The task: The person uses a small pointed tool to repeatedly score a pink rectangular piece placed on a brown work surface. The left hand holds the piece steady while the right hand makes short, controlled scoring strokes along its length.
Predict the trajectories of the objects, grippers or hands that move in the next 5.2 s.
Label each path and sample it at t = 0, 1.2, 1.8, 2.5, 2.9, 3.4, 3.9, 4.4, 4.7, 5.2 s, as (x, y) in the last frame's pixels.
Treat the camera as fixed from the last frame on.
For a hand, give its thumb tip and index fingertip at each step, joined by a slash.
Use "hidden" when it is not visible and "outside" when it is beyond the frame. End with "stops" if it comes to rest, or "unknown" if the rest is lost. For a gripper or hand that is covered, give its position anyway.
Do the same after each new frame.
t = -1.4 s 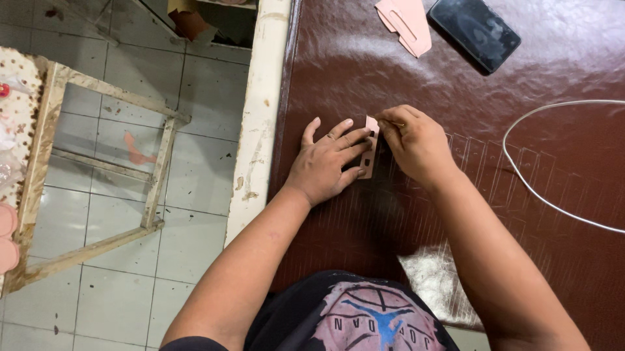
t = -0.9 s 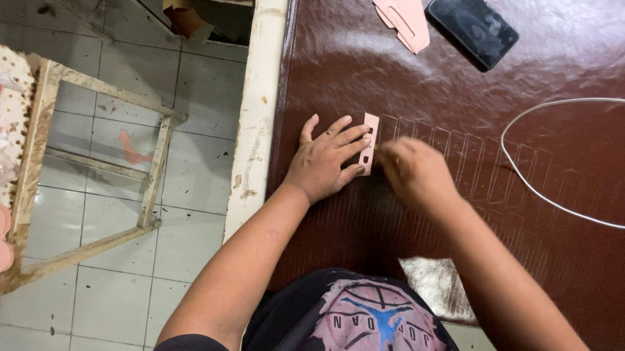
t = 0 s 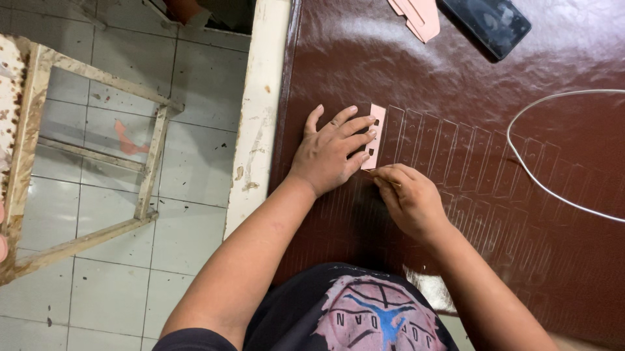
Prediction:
thin brass pointed scoring tool: (375, 175) (377, 158) (395, 128) (405, 118) (397, 127) (403, 133) (389, 161) (404, 150) (392, 147) (382, 146)
left hand: (366, 156)/(372, 139) (375, 167)/(376, 117) (368, 169)/(370, 140) stops
right hand: (377, 182)/(374, 174) (377, 161)/(378, 156) (388, 128)/(389, 124) (396, 115)/(397, 114) (392, 128)/(393, 123) (397, 133)/(395, 131) (384, 163)/(386, 158) (396, 150)/(395, 144) (389, 150)/(389, 143) (383, 149)/(386, 145)

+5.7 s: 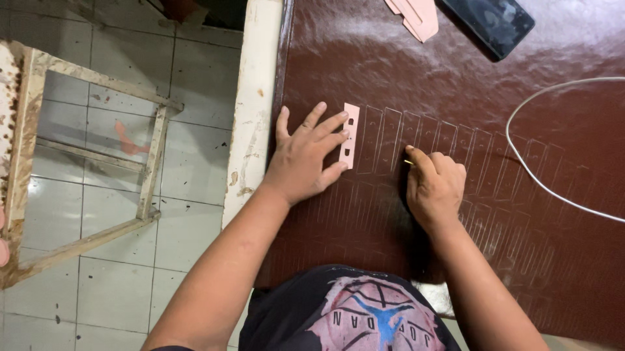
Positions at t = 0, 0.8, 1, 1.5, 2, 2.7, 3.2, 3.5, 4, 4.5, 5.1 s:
thin brass pointed scoring tool: (410, 163) (410, 162) (410, 163) (411, 163) (388, 107) (379, 113) (370, 173) (371, 176) (366, 181) (368, 165) (387, 126)
right hand: (414, 164)/(408, 149) (410, 163)/(408, 149) (412, 164)/(408, 149) (411, 163)/(409, 148) (386, 107)/(384, 100) (379, 117)/(383, 113) (372, 180)/(373, 173) (373, 181)/(373, 176) (358, 183)/(359, 176) (364, 168)/(366, 162) (383, 125)/(384, 121)

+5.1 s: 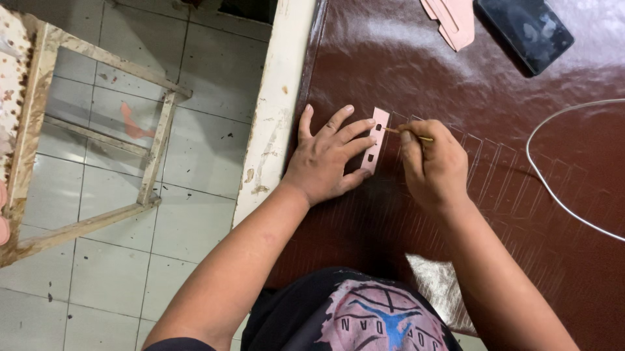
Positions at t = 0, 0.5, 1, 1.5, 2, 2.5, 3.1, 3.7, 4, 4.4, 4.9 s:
pink rectangular template with square holes: (375, 141) (375, 142) (375, 142) (375, 142) (375, 142) (375, 142) (375, 141) (372, 142) (355, 136) stops
thin brass pointed scoring tool: (408, 134) (398, 113) (403, 129) (398, 130) (393, 162) (386, 170) (391, 153) (432, 159) (419, 178) stops
left hand: (370, 172)/(372, 144) (368, 174)/(368, 146) (370, 172)/(370, 148) (368, 172)/(371, 146) (369, 173)/(372, 145) (369, 173)/(371, 143) (370, 172)/(372, 145) (365, 175)/(367, 143) (351, 168)/(352, 135) (342, 164)/(351, 139) (344, 164)/(350, 140)
right hand: (405, 132)/(406, 128) (391, 113)/(396, 109) (400, 129)/(403, 125) (396, 132)/(401, 128) (388, 162)/(392, 157) (382, 173)/(385, 166) (390, 157)/(392, 152) (426, 157)/(423, 152) (418, 174)/(417, 156) stops

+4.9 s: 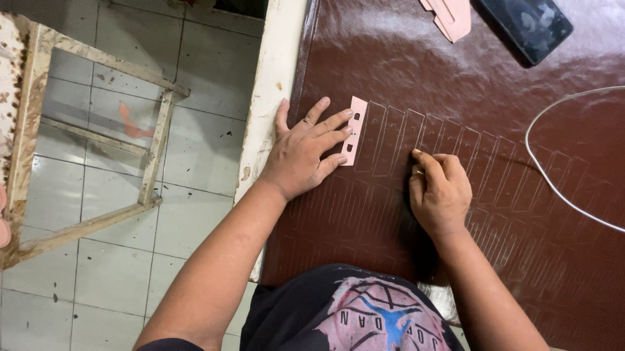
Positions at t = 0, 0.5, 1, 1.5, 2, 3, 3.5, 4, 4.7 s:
thin brass pointed scoring tool: (419, 172) (420, 173) (434, 148) (387, 101) (385, 107) (376, 175) (361, 177) (364, 173) (375, 133)
left hand: (342, 160)/(348, 136) (343, 161)/(349, 138) (344, 161)/(347, 138) (344, 159)/(348, 134) (345, 159)/(351, 133) (346, 156)/(354, 135) (347, 153)/(354, 135) (346, 149)/(354, 135) (356, 161)/(355, 104)
right hand: (417, 168)/(416, 152) (418, 168)/(417, 151) (424, 146)/(419, 133) (382, 104)/(380, 96) (385, 111)/(385, 105) (371, 178)/(370, 171) (357, 183)/(354, 174) (356, 176)/(356, 169) (366, 134)/(366, 127)

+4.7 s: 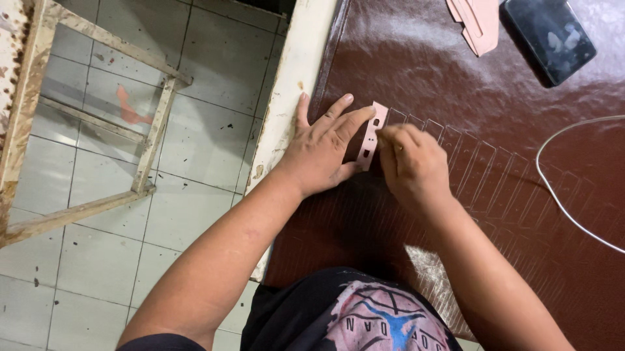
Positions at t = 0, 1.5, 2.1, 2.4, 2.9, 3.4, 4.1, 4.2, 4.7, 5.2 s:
pink rectangular template with square holes: (371, 137) (371, 138) (371, 138) (371, 138) (371, 138) (371, 138) (365, 137) (363, 136) (353, 127) (354, 128)
thin brass pointed scoring tool: (390, 139) (399, 126) (408, 140) (389, 162) (387, 166) (387, 152) (405, 169) (389, 174) hidden hidden
left hand: (367, 165)/(370, 109) (358, 169)/(367, 139) (364, 170)/(368, 139) (361, 171)/(370, 139) (360, 171)/(369, 139) (364, 170)/(362, 144) (352, 169)/(367, 135) (346, 168)/(364, 140) (338, 152)/(354, 133) (341, 156)/(355, 134)
right hand: (381, 140)/(382, 133) (392, 127)/(394, 121) (402, 138)/(401, 134) (382, 164)/(383, 158) (378, 167)/(379, 161) (386, 154)/(386, 147) (404, 172)/(399, 155) (389, 178)/(387, 156) (362, 178)/(360, 148) (364, 179)/(357, 152)

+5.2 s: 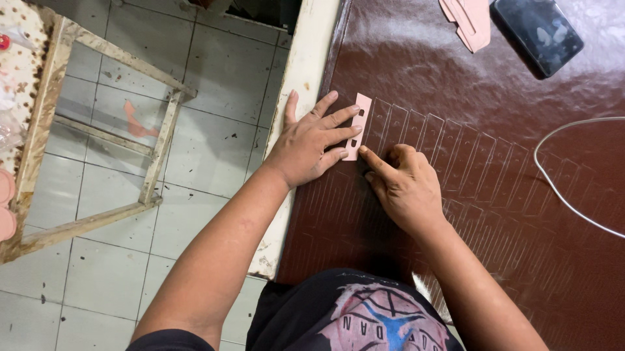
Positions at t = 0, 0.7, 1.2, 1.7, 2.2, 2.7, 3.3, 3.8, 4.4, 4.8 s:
thin brass pointed scoring tool: hidden hidden (396, 114) (375, 100) (386, 104) (368, 173) (357, 169) (364, 168) (374, 132) (378, 151)
left hand: (347, 155)/(359, 133) (348, 156)/(360, 134) (328, 153)/(358, 131) (335, 152)/(359, 136) (342, 151)/(358, 133) (347, 158)/(358, 135) (346, 149)/(357, 140) (336, 138)/(357, 139) (358, 160)/(361, 107) (353, 163)/(360, 109)
right hand: (370, 177)/(362, 150) (369, 178)/(361, 151) (388, 117)/(388, 113) (373, 102)/(376, 99) (388, 106)/(393, 102) (372, 186)/(370, 177) (361, 178)/(361, 172) (361, 172)/(363, 165) (376, 136)/(377, 131) (375, 152)/(376, 148)

